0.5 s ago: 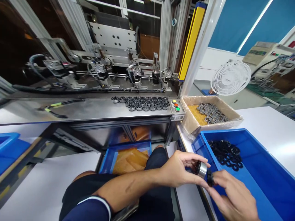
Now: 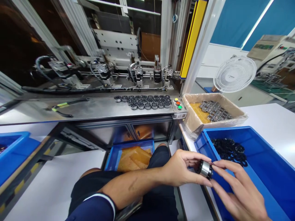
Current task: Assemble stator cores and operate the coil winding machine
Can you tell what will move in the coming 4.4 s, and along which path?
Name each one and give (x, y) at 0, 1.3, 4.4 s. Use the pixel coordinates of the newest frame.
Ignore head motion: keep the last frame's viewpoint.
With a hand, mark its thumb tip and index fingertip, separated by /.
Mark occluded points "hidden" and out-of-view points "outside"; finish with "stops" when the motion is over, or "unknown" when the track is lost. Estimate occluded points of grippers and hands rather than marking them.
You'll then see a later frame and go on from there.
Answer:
steel stator core: (205, 169) (206, 177) hidden
black plastic end cap: (210, 172) (207, 181) hidden
left hand: (212, 200)/(213, 163) (210, 191)/(222, 174) (214, 110)/(212, 110)

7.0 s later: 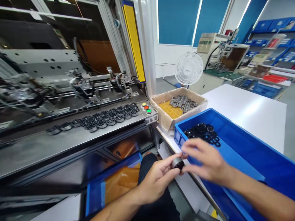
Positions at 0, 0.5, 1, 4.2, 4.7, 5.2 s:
steel stator core: (177, 163) (168, 162) (165, 160) hidden hidden hidden
black plastic end cap: (180, 166) (164, 164) (161, 160) hidden hidden hidden
steel stator core: hidden hidden hidden hidden (177, 111) (165, 165)
left hand: (180, 170)/(185, 154) (178, 173)/(177, 155) (171, 178)/(176, 149) (184, 98)/(183, 97) (181, 119)/(179, 109) (170, 199)/(172, 156)
right hand: (188, 159)/(185, 145) (202, 153)/(210, 155) (186, 161)/(183, 158) unknown

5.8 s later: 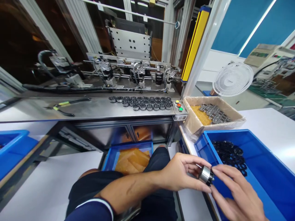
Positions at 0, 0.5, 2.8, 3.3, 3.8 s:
steel stator core: (205, 174) (205, 175) (195, 161) (206, 176) (204, 176)
black plastic end cap: (210, 178) (210, 180) (191, 159) (201, 173) (200, 173)
left hand: (210, 208)/(211, 169) (210, 210)/(212, 169) (202, 188)/(204, 155) (214, 207)/(215, 169) (212, 211)/(213, 170)

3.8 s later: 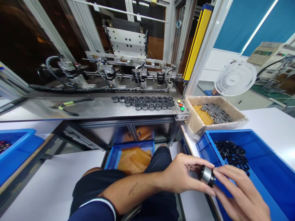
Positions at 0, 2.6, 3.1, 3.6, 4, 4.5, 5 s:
steel stator core: hidden hidden (210, 121) (202, 166) (211, 177) (208, 172) (207, 172)
black plastic end cap: hidden hidden hidden hidden (217, 182) (213, 176) (212, 175)
left hand: (215, 210)/(216, 169) (207, 112)/(206, 109) (215, 122)/(216, 114) (205, 197)/(209, 162) (215, 213)/(217, 171) (211, 204)/(212, 166) (212, 205)/(213, 166)

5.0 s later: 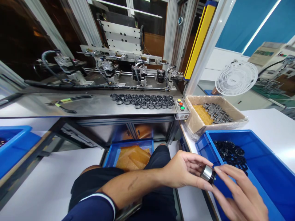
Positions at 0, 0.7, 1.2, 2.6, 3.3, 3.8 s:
steel stator core: (207, 174) (205, 174) (207, 174) (200, 168) (205, 176) (206, 177)
black plastic end cap: (212, 177) (210, 178) (209, 180) (196, 165) (201, 172) (202, 173)
left hand: (211, 208)/(213, 168) (209, 203)/(211, 168) (212, 186)/(220, 175) (203, 199)/(208, 163) (207, 210)/(212, 171) (209, 214)/(212, 172)
right hand: (215, 183)/(215, 171) (212, 184)/(212, 172) (207, 185)/(215, 168) (214, 182)/(214, 171) (215, 184)/(214, 178) (214, 186)/(214, 178)

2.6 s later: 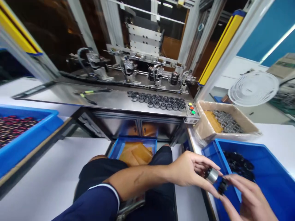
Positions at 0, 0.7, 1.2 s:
steel stator core: (212, 176) (218, 185) (219, 186)
black plastic end cap: (208, 172) (213, 180) (214, 181)
left hand: (216, 208)/(221, 172) (220, 220)/(224, 181) outside/(224, 182)
right hand: (225, 193)/(227, 181) (228, 195)/(228, 188) (226, 197)/(227, 189)

